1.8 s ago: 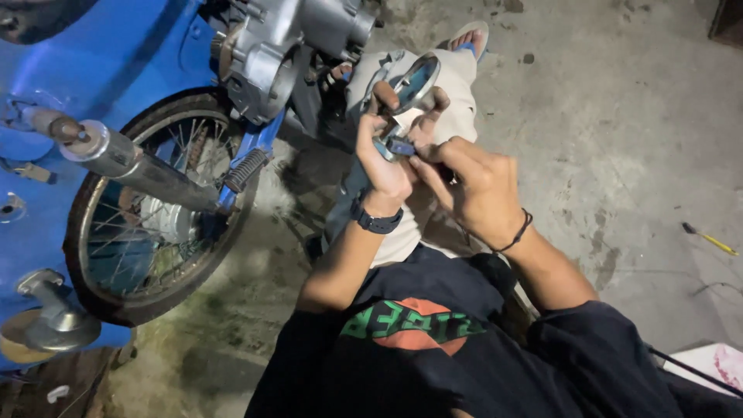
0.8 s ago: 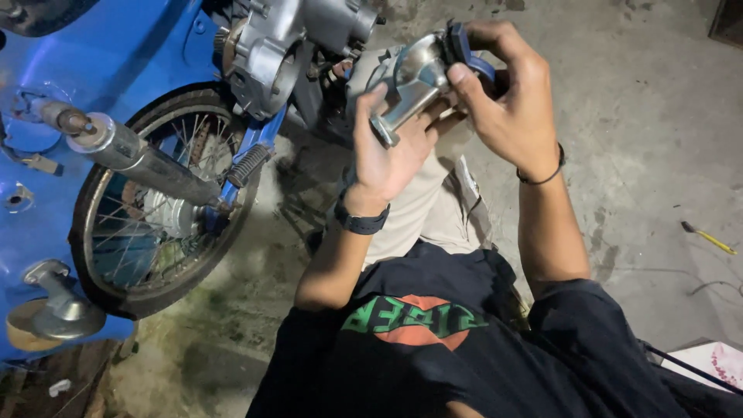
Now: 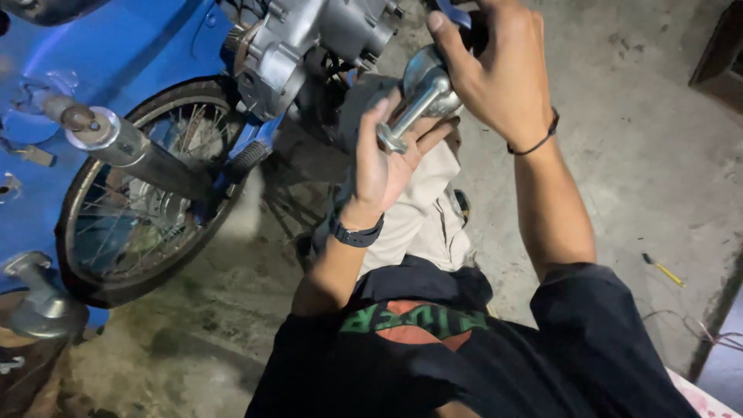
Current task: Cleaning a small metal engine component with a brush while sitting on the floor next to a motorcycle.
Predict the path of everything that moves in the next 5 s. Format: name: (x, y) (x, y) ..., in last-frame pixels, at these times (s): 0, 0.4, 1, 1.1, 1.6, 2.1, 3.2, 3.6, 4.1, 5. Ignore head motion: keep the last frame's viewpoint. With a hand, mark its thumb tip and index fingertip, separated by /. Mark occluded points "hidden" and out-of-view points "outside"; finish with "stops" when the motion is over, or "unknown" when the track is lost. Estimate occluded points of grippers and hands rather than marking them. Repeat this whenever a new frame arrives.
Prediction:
silver metal intake pipe: (423, 95) hidden hidden hidden (427, 98) (420, 108) (419, 129) (405, 131) (419, 134) (415, 129)
blue-handled brush: (460, 19) (377, 44) (386, 192) (373, 174) (565, 80) (485, 154) (477, 147) (476, 164) (473, 159) (456, 177)
left hand: (383, 102)/(425, 85) (437, 135)/(441, 118) (386, 126)/(390, 122) (378, 122)/(400, 118) (365, 95)/(425, 77) (390, 109)/(419, 87) (379, 150)/(416, 117) (384, 146)/(416, 112) (372, 151)/(409, 106) (368, 138)/(392, 97)
right hand: (437, 19)/(455, 4) (380, 70)/(392, 27) (413, 167)/(392, 150) (419, 145)/(388, 134) (546, 78)/(546, 65) (486, 173)/(489, 151) (482, 165)/(477, 140) (486, 182)/(483, 156) (483, 179)/(481, 159) (467, 190)/(468, 180)

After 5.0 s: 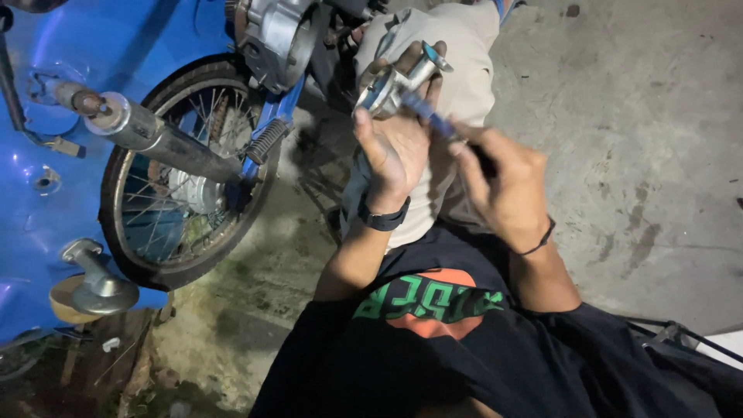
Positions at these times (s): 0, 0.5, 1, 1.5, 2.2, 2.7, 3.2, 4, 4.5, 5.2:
blue-handled brush: (443, 128) (427, 126) (445, 118) (456, 96) (437, 121) (429, 120) (438, 121) (447, 117) (456, 91) (429, 119)
left hand: (349, 101)/(372, 55) (356, 108)/(378, 64) (368, 113)/(373, 63) (364, 111)/(374, 63) (360, 113)/(379, 69) (359, 107)/(380, 65) (360, 105)/(383, 64) (365, 106)/(386, 69) (363, 104)/(382, 65) (355, 101)/(382, 64)
right hand: (456, 140)/(457, 130) (449, 141)/(452, 131) (456, 133)/(459, 125) (466, 125)/(468, 120) (458, 130)/(461, 123) (452, 132)/(460, 131) (456, 132)/(457, 129) (451, 129)/(459, 124) (463, 118)/(472, 114) (448, 131)/(458, 129)

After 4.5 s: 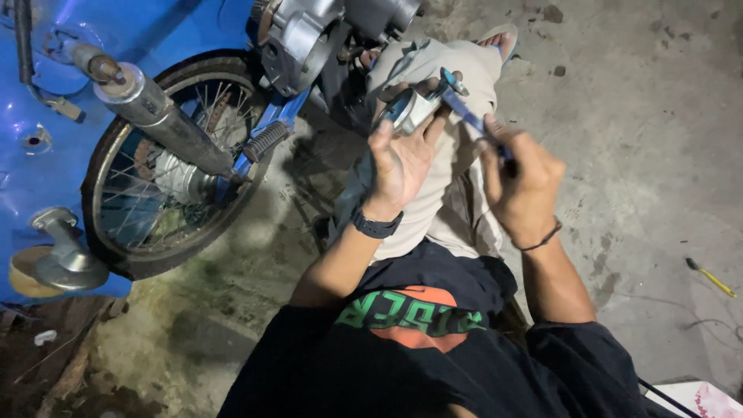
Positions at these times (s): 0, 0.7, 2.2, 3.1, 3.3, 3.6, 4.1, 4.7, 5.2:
silver metal intake pipe: (420, 104) (421, 102) (424, 103) (422, 106) (423, 105) (424, 105) (420, 104) (383, 90) (430, 96)
blue-handled brush: (474, 121) (444, 142) (477, 131) (475, 127) (472, 134) (481, 126) (452, 145) (530, 129) (457, 141)
left hand: (382, 117)/(405, 84) (377, 113)/(407, 83) (382, 115)/(409, 83) (381, 118)/(403, 83) (377, 116)/(405, 85) (377, 114)/(405, 90) (376, 117)/(407, 88) (338, 107)/(360, 80) (389, 108)/(416, 76)
right hand: (476, 147)/(485, 145) (460, 156)/(470, 156) (477, 145)/(484, 145) (475, 150)/(483, 147) (477, 149)/(484, 147) (477, 148)/(484, 147) (464, 160)/(474, 158) (533, 152)/(545, 138) (473, 156)/(479, 151)

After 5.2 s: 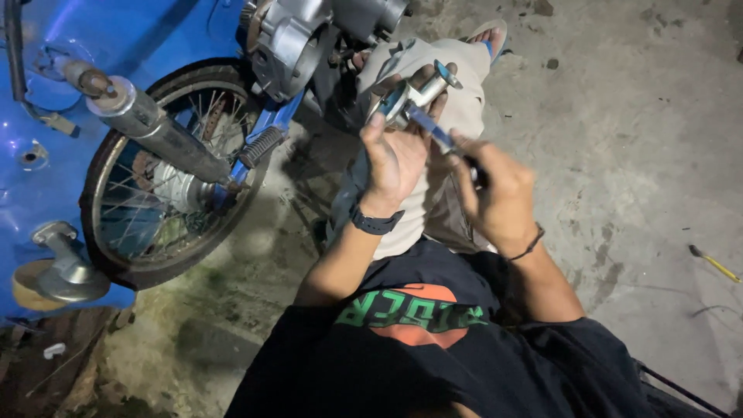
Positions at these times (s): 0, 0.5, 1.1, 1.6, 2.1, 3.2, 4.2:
blue-handled brush: (442, 139) (441, 143) (431, 152) (434, 138) (433, 116) (423, 119) (419, 91)
left hand: (374, 110)/(399, 78) (380, 117)/(397, 78) (371, 107)/(402, 79) (382, 114)/(380, 79) (401, 120)/(387, 83) (391, 126)/(401, 87) (387, 118)/(396, 79)
right hand: (459, 152)/(464, 147) (465, 164)/(468, 151) (437, 174)/(442, 162) (445, 157)/(445, 146) (442, 167)/(430, 122) (428, 170)/(428, 118) (427, 144)/(428, 86)

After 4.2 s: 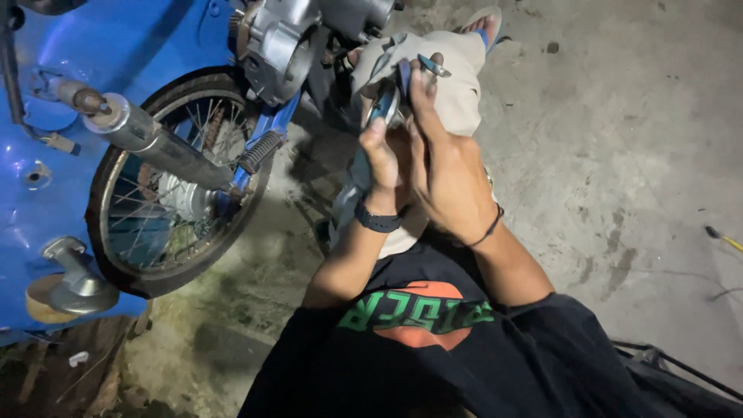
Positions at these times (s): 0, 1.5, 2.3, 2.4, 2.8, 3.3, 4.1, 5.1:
blue-handled brush: (405, 86) (414, 118) (424, 100) (427, 93) (417, 101) (440, 118) (431, 117) (429, 114)
left hand: (377, 115)/(384, 74) (385, 105)/(391, 71) (367, 102)/(394, 71) (376, 110)/(397, 78) (374, 106)/(379, 72) (374, 113)/(378, 68) (367, 119)/(382, 78) (357, 112)/(383, 78)
right hand: (417, 139)/(414, 80) (430, 160)/(421, 107) (436, 145)/(424, 97) (441, 144)/(428, 92) (431, 155)/(420, 105) (449, 137)/(434, 105) (430, 128)/(439, 125) (430, 128)/(440, 131)

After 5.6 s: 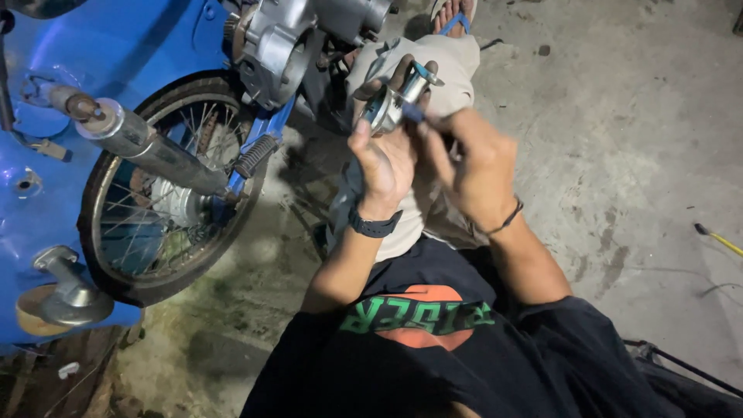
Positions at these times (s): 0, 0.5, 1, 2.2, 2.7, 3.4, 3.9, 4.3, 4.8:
blue-handled brush: (420, 117) (426, 102) (420, 121) (414, 128) (434, 112) (415, 127) (427, 112) (410, 130) (432, 102)
right hand: (424, 125)/(433, 127) (424, 115)/(434, 120) (427, 130)/(435, 126) (431, 142)/(435, 136) (439, 126)/(446, 132) (429, 134)/(437, 142) (433, 131)/(439, 130) (418, 134)/(430, 142) (433, 116)/(442, 124)

